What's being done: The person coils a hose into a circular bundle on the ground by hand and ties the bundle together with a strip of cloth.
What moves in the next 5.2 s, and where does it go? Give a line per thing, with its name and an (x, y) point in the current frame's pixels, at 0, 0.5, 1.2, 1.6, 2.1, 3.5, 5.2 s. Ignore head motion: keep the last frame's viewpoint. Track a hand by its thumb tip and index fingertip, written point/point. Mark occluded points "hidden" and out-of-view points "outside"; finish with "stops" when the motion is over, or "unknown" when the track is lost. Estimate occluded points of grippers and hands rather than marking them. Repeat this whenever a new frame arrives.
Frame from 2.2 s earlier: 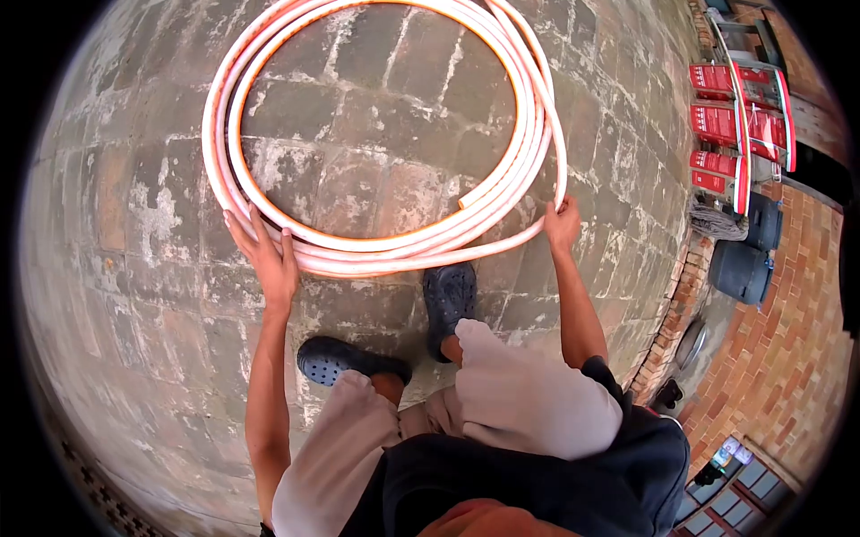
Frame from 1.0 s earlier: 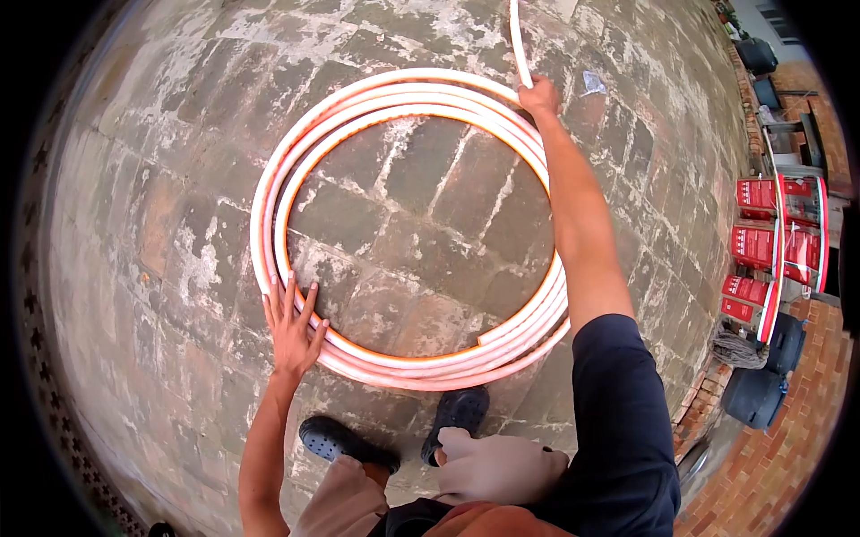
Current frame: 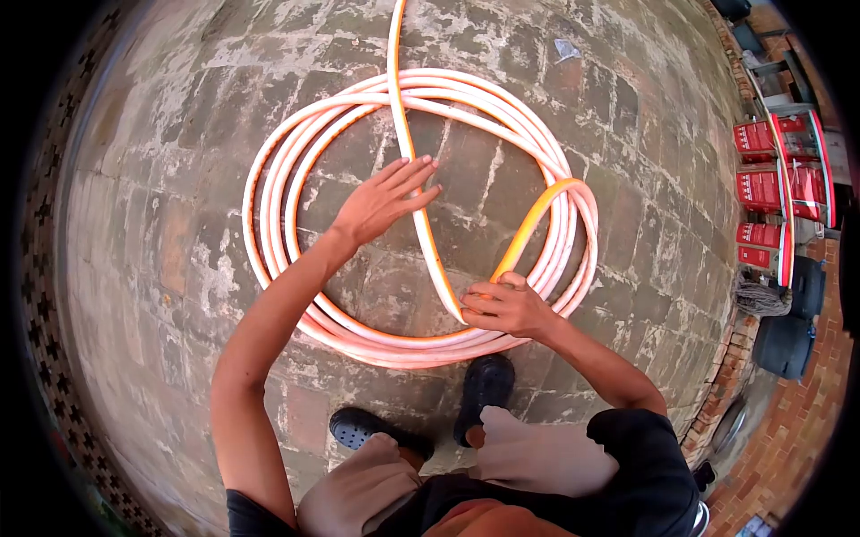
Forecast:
left hand: (402, 201)/(438, 186) (261, 86)/(262, 88) (287, 242)/(267, 216) (240, 214)/(238, 223) (339, 383)/(333, 380) (210, 428)/(212, 436) unknown
right hand: (481, 311)/(473, 312) (551, 203)/(543, 171) (392, 232)/(387, 226) (366, 212)/(351, 200) (270, 197)/(268, 213) (287, 218)/(279, 199) unknown

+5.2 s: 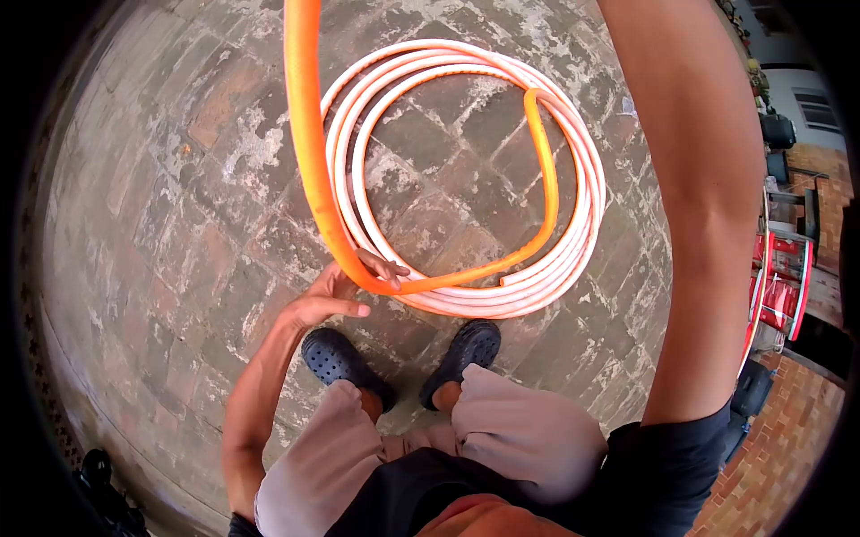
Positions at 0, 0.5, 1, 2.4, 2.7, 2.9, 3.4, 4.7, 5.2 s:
orange and white hose: hidden hidden (462, 312) hidden (411, 290) (404, 289) (425, 284) (419, 288) (426, 294)

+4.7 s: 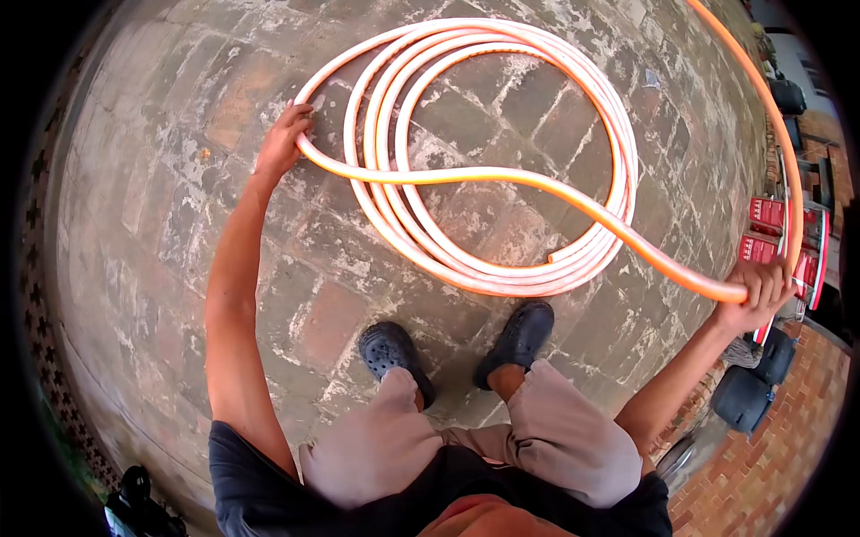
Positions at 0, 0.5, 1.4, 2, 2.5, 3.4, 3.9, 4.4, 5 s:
orange and white hose: (503, 279) (479, 276) (465, 266) (515, 271) (506, 282) (562, 256) (538, 265) (530, 271) (560, 276)
left hand: (307, 131)/(311, 124) (355, 167)/(365, 147) (480, 300)/(511, 288) (484, 302)/(513, 289) (525, 276)/(567, 260) (619, 105)/(622, 95) (578, 171)/(583, 149) (499, 25)/(488, 17) (612, 192)/(604, 179)
right hand: (798, 285)/(786, 286) (613, 265)/(614, 265) (652, 197)/(657, 197) (622, 122)/(650, 122) (612, 147)/(641, 136) (622, 158)/(641, 140) (620, 158)/(632, 142) (620, 159)/(634, 141) (618, 157)/(640, 140)

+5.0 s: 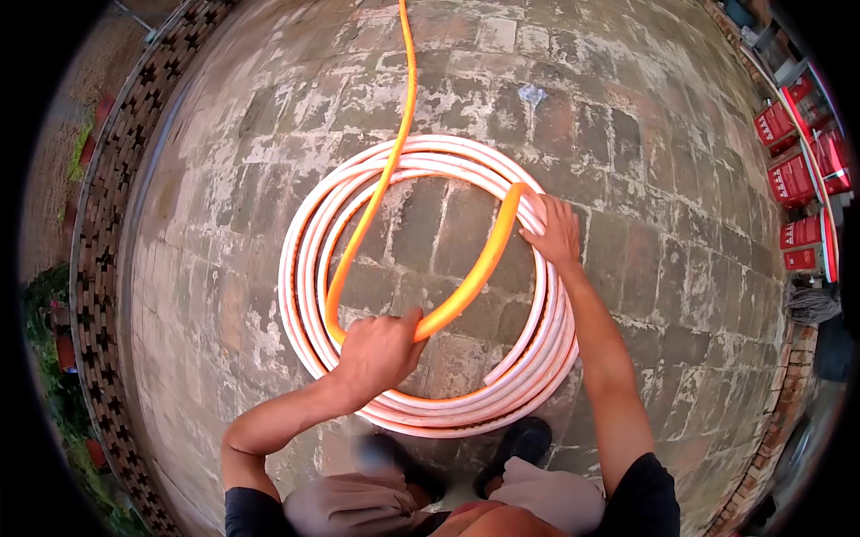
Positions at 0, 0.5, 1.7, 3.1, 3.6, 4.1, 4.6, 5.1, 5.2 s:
orange and white hose: (437, 416) (418, 416) (418, 414) (416, 414) (409, 415) (340, 421) (366, 442) (391, 448) (396, 446)
left hand: (425, 336)/(412, 328) (446, 206)/(434, 178) (342, 279)/(328, 263) (286, 335)/(268, 325) (320, 237)/(300, 220) (284, 234)/(322, 225) (160, 253)/(167, 259) (51, 342)/(59, 315) (66, 311)/(73, 288)
right hand: (528, 232)/(544, 195) (417, 270)/(424, 229) (327, 318)/(327, 279) (312, 241)/(304, 252) (315, 327)/(314, 319) (320, 317)/(318, 320) (315, 224)/(310, 240) (224, 320)/(224, 335) (242, 342)/(244, 358)

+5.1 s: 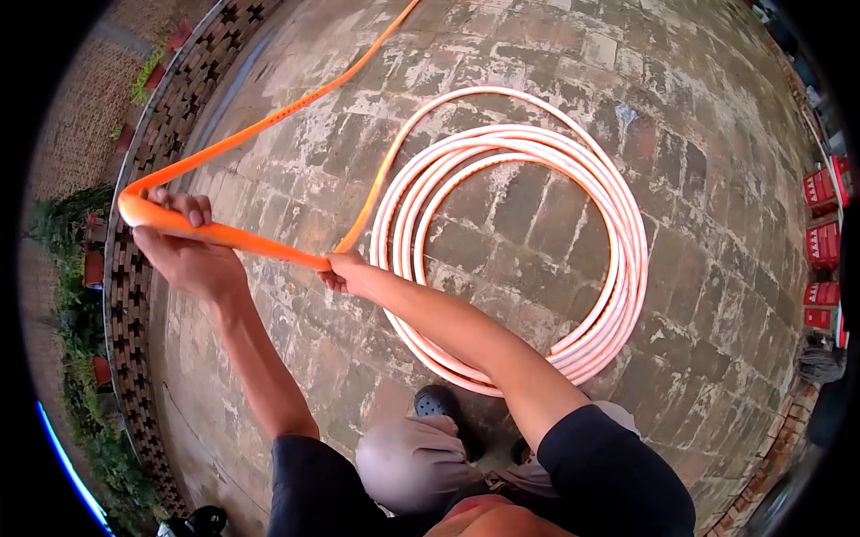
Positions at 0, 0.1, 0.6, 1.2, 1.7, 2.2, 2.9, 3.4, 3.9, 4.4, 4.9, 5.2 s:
orange and white hose: (497, 383) (501, 381) (505, 371) (511, 367) (510, 375) (531, 377) (526, 372) (551, 365) (536, 379) (500, 398) (492, 404) (490, 412)
left hand: (143, 225)/(168, 195) (180, 193)/(201, 170) (314, 186)/(298, 175) (352, 321)/(377, 309) (316, 270)/(324, 278) (235, 394)/(245, 400) (287, 380)/(291, 380) (391, 421)/(382, 408) (371, 446)/(379, 455) (419, 416)/(430, 440) (440, 414)/(453, 422) (418, 412)/(416, 402)
right hand: (325, 250)/(321, 264) (340, 274)/(338, 290) (426, 276)/(430, 275) (430, 363)/(426, 356) (443, 362)/(441, 359) (423, 260)/(428, 245) (373, 300)/(360, 282) (399, 331)/(377, 306) (368, 282)/(355, 291) (445, 445)/(434, 422) (475, 442)/(465, 424) (465, 444)/(462, 432)

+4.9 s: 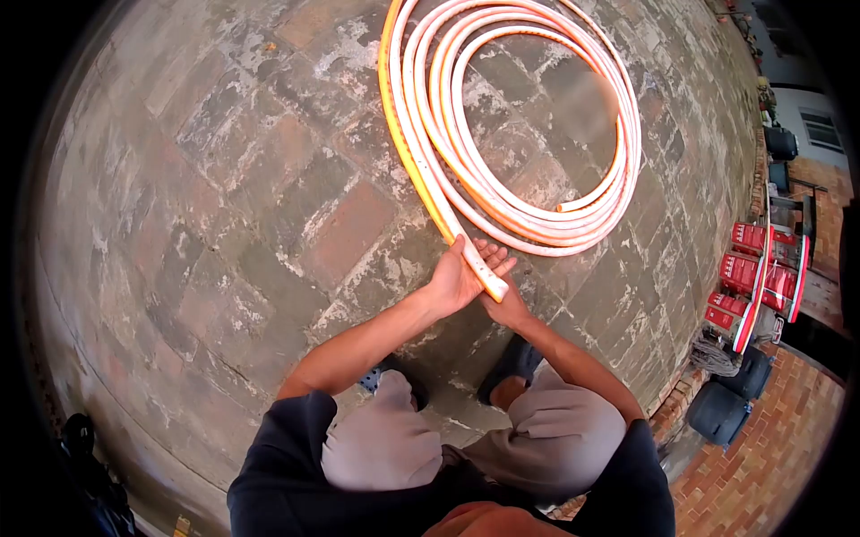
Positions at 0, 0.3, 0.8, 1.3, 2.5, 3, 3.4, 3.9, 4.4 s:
orange and white hose: (535, 230) (536, 236) (549, 237) (563, 241) (551, 230) (587, 248) (546, 229) (548, 232) (584, 239)
left hand: (459, 234)/(486, 243) (437, 222)/(419, 216) (416, 172)/(413, 174) (430, 269)/(439, 275) (353, 112)/(359, 127) (696, 267)/(704, 225) (583, 313)/(605, 284) (548, 205)/(589, 201) (491, 188)/(490, 180)
right hand: (479, 289)/(474, 261) (476, 286)/(474, 268) (503, 319)/(505, 305) (595, 295)/(560, 275) (489, 308)/(478, 298) (510, 247)/(495, 261) (584, 292)/(567, 278) (599, 287)/(593, 295) (708, 348)/(707, 345)

